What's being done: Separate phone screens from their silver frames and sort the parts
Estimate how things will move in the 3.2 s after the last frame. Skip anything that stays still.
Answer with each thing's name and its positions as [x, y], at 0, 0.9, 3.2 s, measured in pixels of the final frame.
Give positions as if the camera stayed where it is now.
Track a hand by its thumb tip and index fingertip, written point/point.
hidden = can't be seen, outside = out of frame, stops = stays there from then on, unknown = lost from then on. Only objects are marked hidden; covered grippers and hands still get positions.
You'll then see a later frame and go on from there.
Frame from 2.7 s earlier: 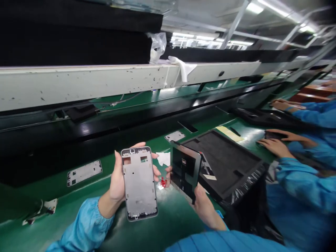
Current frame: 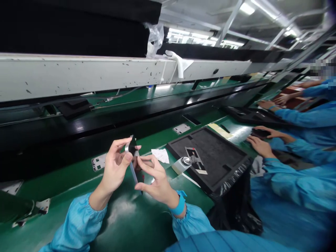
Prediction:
silver phone frame: [132, 167] [146, 186] [185, 120]
black phone screen: [135, 162] [146, 186] [185, 120]
left hand: [131, 151]/[131, 140] [143, 155]/[151, 157] [174, 112]/[169, 109]
right hand: [134, 188]/[134, 158] [162, 166]/[155, 177] [198, 148]/[201, 153]

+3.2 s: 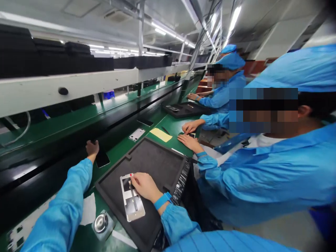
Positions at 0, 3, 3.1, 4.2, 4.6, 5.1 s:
silver phone frame: [137, 134] [79, 234] [86, 228] [81, 189] [73, 213] [61, 249]
black phone screen: [132, 197] outside outside outside hidden hidden
left hand: [104, 139]/[98, 137] outside unknown
right hand: [131, 180]/[134, 188] outside unknown

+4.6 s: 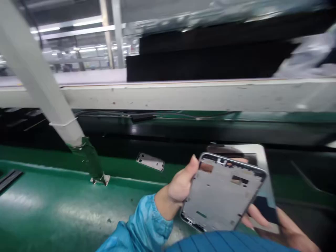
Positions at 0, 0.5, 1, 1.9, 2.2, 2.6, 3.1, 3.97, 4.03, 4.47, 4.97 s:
silver phone frame: [227, 187] [264, 213] [272, 213] [293, 206] [302, 219] [258, 202] outside [291, 243] [289, 239] [247, 222] [268, 212]
black phone screen: [242, 163] [305, 202] outside [277, 213] [268, 209] [266, 200] outside [291, 243] [289, 239] [247, 222] [268, 212]

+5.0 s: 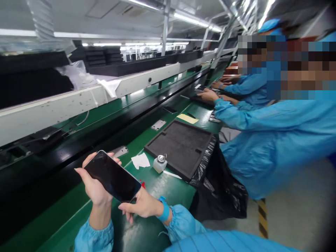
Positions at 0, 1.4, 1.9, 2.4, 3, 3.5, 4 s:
silver phone frame: [113, 177] [156, 124] [153, 123] stops
black phone screen: [113, 177] [156, 124] [153, 123] stops
silver phone frame: [158, 125] [158, 125] [165, 123] [148, 127] [131, 158] [135, 181] [150, 164]
black phone screen: hidden [178, 142] [178, 142] [176, 144] [174, 142] [155, 149] [134, 154]
left hand: [74, 164]/[96, 155] [146, 120]/[141, 119] [170, 122]/[165, 117] [154, 129]/[149, 115] [142, 164]/[127, 144] [109, 159]/[133, 153] [136, 180]/[138, 155]
right hand: [114, 213]/[125, 214] [177, 154]/[188, 159] [180, 151]/[190, 159] [182, 144]/[189, 141] [179, 139]/[186, 141] [159, 136]/[163, 134] [138, 150]/[140, 146]

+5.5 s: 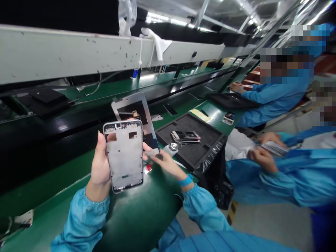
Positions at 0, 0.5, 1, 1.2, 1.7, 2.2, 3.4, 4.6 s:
silver phone frame: [125, 155] [138, 166] [138, 164] [137, 151] [130, 148] [131, 147] [136, 151] [142, 161]
black phone screen: [138, 119] [164, 137] [166, 147] [166, 151] [159, 160] [155, 155] [135, 150] [141, 161]
left hand: [99, 129]/[143, 135] [122, 133]/[154, 130] [114, 132]/[144, 123] [119, 132]/[128, 116] [113, 135]/[119, 117] [121, 138]/[119, 120] [123, 127]/[136, 124] [122, 125]/[137, 130]

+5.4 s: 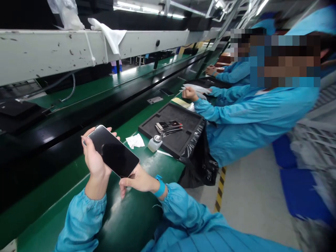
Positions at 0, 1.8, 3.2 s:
silver phone frame: [112, 152] [143, 107] [152, 100]
black phone screen: [112, 152] [143, 107] [152, 100]
left hand: [82, 130]/[95, 130] [144, 92]/[140, 93] [158, 89]/[150, 86]
right hand: [117, 185]/[122, 190] [172, 133]/[171, 118] [171, 132]/[163, 122]

